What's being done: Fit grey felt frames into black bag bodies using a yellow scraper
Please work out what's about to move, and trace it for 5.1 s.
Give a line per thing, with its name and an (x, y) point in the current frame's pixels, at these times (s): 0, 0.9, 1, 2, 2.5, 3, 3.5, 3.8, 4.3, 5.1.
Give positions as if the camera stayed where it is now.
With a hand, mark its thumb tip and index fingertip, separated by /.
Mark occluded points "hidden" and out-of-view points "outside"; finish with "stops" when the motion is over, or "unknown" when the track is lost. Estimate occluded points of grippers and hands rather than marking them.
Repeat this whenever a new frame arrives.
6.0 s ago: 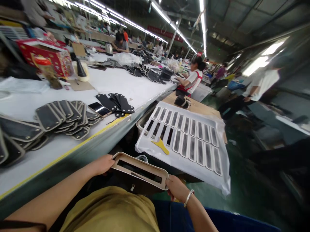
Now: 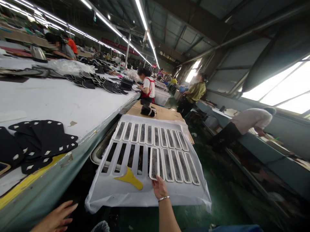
grey felt frame with black lining: (155, 164) (145, 144) (143, 145) outside outside outside outside outside outside outside
right hand: (156, 175)/(156, 175) (160, 160)/(157, 158) (160, 161)/(157, 159) outside outside outside outside outside outside outside

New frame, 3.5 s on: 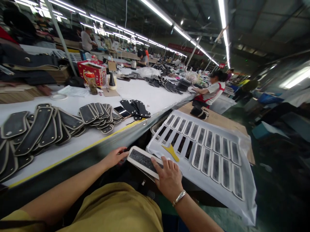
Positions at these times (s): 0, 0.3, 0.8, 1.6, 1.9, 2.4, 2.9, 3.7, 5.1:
black bag body with cream rim: (143, 175) (144, 174) (146, 174) (144, 176) (143, 174) (142, 172) (144, 170) (151, 174) (151, 173)
grey felt frame with black lining: (146, 162) (150, 164) (150, 160) (147, 168) (146, 166) (143, 164) (145, 164) (151, 169) (151, 168)
left hand: (130, 151)/(128, 148) (130, 152)/(131, 154) (134, 160)/(132, 154) (129, 164)/(132, 154) (130, 162)/(132, 153) (130, 161)/(130, 149) (142, 187)/(150, 174) (148, 188)/(160, 179) (162, 199)/(174, 188)
right hand: (158, 175)/(153, 157) (159, 179)/(157, 158) (155, 173)/(155, 156) (155, 185)/(153, 165) (151, 182)/(150, 163) (151, 180)/(151, 162) (151, 179)/(150, 161) (172, 176)/(172, 175) (176, 182)/(174, 171)

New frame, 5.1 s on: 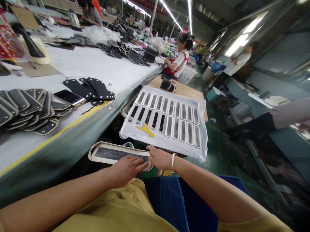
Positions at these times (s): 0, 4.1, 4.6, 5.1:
black bag body with cream rim: (120, 162) (128, 170) (130, 168) (121, 160)
grey felt frame with black lining: (121, 156) (127, 161) (123, 157) (120, 155)
left hand: (137, 180)/(148, 165) (118, 174)/(121, 157) (133, 175)/(140, 161) (136, 171)/(141, 160)

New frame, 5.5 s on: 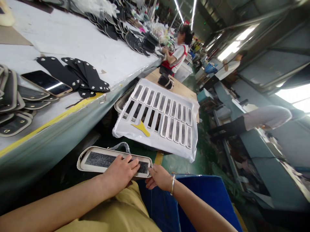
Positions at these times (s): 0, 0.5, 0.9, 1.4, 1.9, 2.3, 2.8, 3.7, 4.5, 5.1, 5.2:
black bag body with cream rim: (115, 166) (115, 168) (116, 170) (119, 173) (124, 168) (124, 170) stops
grey felt frame with black lining: (115, 162) (116, 163) (117, 164) (120, 166) (125, 163) (125, 165) stops
left hand: (134, 179)/(140, 166) (138, 179)/(147, 163) (139, 181)/(146, 166) (96, 155)/(90, 146) (87, 152)/(83, 156) (90, 150)/(82, 159) (90, 154)/(80, 163) (86, 156)/(82, 166) (87, 154)/(78, 166) (90, 155)/(84, 164) (88, 153)/(88, 161)
right hand: (147, 169)/(146, 175) (150, 165)/(148, 172) (149, 170)/(147, 173) (150, 166)/(147, 175) (150, 171)/(147, 175) (152, 171)/(147, 174) stops

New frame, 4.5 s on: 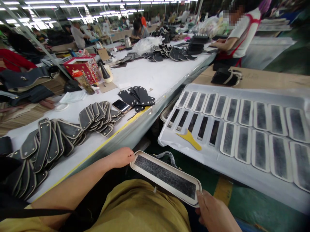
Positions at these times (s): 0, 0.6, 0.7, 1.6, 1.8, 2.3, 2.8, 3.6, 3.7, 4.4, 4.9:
black bag body with cream rim: (165, 184) (164, 184) (164, 184) (164, 183) (164, 182) (164, 183) (164, 183) (161, 179) (160, 180) (155, 176) (155, 175)
grey felt frame with black lining: (166, 178) (166, 178) (166, 178) (166, 177) (166, 177) (166, 177) (166, 177) (161, 174) (161, 174) (156, 171) (155, 170)
left hand: (135, 156)/(129, 164) (135, 158)/(132, 164) (135, 155)/(134, 162) (140, 153)/(141, 152) (141, 151)/(141, 155) (136, 149)/(138, 156) (138, 156)/(139, 155) (160, 181)/(167, 176) (174, 202)/(185, 194) (178, 198)/(185, 193) (177, 203)/(185, 192)
right hand: (202, 202)/(192, 197) (201, 202)/(191, 197) (203, 204)/(191, 197) (208, 204)/(194, 193) (207, 202)/(193, 196) (204, 200)/(193, 196) (204, 206)/(192, 196) (199, 197)/(195, 201) (199, 198)/(194, 202) (193, 191)/(194, 206) (192, 196)/(194, 206)

